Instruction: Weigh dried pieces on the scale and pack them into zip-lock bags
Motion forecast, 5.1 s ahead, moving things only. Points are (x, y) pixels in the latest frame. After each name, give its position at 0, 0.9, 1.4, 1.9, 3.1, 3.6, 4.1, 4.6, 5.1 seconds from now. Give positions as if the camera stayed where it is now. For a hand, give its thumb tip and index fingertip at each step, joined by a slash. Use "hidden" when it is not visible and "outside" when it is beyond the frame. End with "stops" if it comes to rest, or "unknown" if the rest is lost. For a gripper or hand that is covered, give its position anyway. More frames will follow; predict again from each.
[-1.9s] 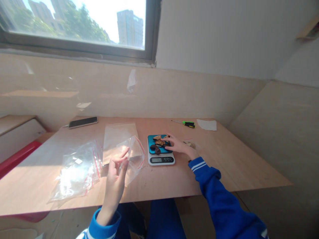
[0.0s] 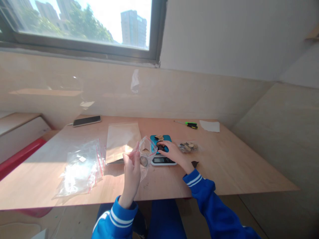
clear zip-lock bag with red seal: (145, 158) (148, 158) (147, 159) (148, 157) (149, 161) (154, 168) (155, 172) (155, 177) (155, 179)
bunch of dark dried pieces: (160, 144) (161, 135) (145, 153) (146, 154) (155, 166) (156, 174) (158, 177) (158, 182) (157, 185)
left hand: (138, 151)/(139, 147) (140, 151)/(141, 147) (136, 151)/(136, 146) (136, 150)/(139, 146) (138, 146)/(148, 144) (143, 159)/(145, 160) (134, 160)/(134, 157) (131, 163)/(132, 162) (130, 164)/(130, 162)
right hand: (159, 150)/(158, 144) (160, 139)/(159, 132) (166, 145)/(164, 144) (160, 134)/(156, 131) (162, 147)/(160, 150) (168, 156)/(166, 156) (178, 159)/(173, 163) (180, 162)/(174, 165) (181, 162)/(175, 165)

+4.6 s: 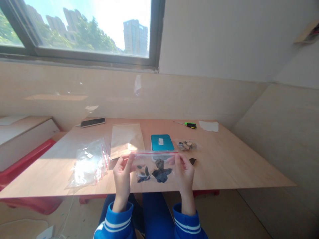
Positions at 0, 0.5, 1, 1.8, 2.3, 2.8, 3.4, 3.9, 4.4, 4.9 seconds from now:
left hand: (133, 156)/(134, 156) (132, 157)/(132, 156) (139, 156)/(140, 155) (135, 157)/(136, 160) (133, 157)/(135, 159) (138, 160)/(139, 159) (137, 159)/(138, 160) (141, 161)/(141, 160) (140, 161)/(140, 161) (147, 163)/(146, 161)
right hand: (176, 155)/(171, 158) (176, 155)/(172, 158) (168, 155)/(165, 153) (166, 157)/(164, 159) (165, 156)/(163, 159) (161, 157)/(160, 157) (161, 158)/(160, 158) (159, 158)/(159, 157) (160, 160)/(159, 159) (161, 162)/(160, 162)

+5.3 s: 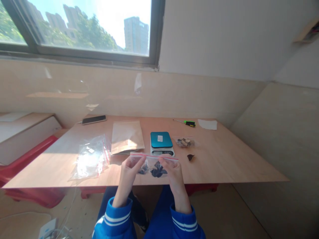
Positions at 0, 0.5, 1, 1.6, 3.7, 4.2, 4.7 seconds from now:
clear zip-lock bag with red seal: (154, 166) (156, 168) (157, 171) (154, 171) hidden (187, 141) (186, 139)
bunch of dark dried pieces: (156, 170) (157, 170) (159, 174) (155, 176) hidden (189, 144) (187, 141)
left hand: (145, 157)/(145, 156) (153, 161)/(154, 162) (152, 161)/(152, 162) (153, 160)/(153, 160) (121, 152)/(129, 152) (119, 153)/(124, 154) (129, 151)/(130, 144)
right hand: (159, 158)/(158, 158) (165, 161)/(165, 158) (166, 158)/(165, 162) (159, 159)/(158, 164) unknown

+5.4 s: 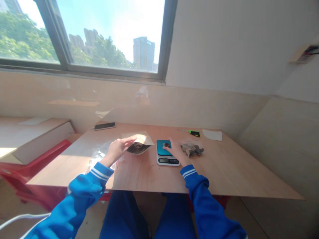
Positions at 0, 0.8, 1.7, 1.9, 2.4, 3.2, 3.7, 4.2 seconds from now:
handful of tan dried pieces: hidden hidden (141, 151) (143, 150) (142, 145) (166, 146) stops
left hand: (133, 143)/(136, 139) (133, 152)/(139, 145) (135, 144)/(140, 139) (136, 144)/(140, 139) (138, 140)/(140, 138) stops

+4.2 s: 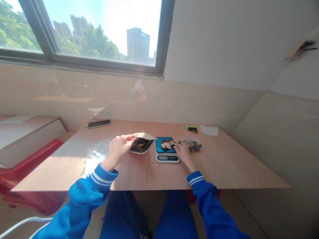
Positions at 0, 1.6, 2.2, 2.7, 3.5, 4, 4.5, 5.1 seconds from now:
kraft paper pouch: (141, 141) (139, 142) (139, 143) (138, 142) (138, 142) (137, 142) (136, 141) (134, 140)
brown dried piece: hidden hidden hidden hidden hidden hidden (143, 153) (164, 133)
left hand: (136, 138)/(137, 136) (138, 149)/(143, 144) (136, 143)/(138, 140) (137, 144)/(140, 141) (137, 146)/(140, 143) (136, 147)/(139, 143) (134, 144)/(137, 141) (127, 141)/(130, 139)

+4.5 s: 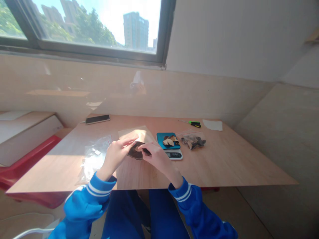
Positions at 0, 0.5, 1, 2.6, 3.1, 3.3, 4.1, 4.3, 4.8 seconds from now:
brown dried piece: (145, 151) (167, 130) (170, 132) (167, 136) stops
small tan dried piece: hidden hidden hidden hidden (166, 141) (174, 143) stops
left hand: (135, 142)/(138, 138) (128, 139)/(130, 136) (127, 140)/(129, 137) (130, 146)/(134, 141) (128, 144)/(132, 140) (130, 145)/(133, 141) (131, 145)/(133, 141) (134, 147)/(137, 144) (134, 148)/(137, 144)
right hand: (143, 152)/(138, 151) (169, 130)/(167, 128) (166, 132)/(165, 128) (135, 151)/(129, 152) (169, 145)/(168, 142) (178, 144)/(177, 145) (187, 151)/(182, 150) (175, 161)/(169, 161) (153, 174)/(147, 179)

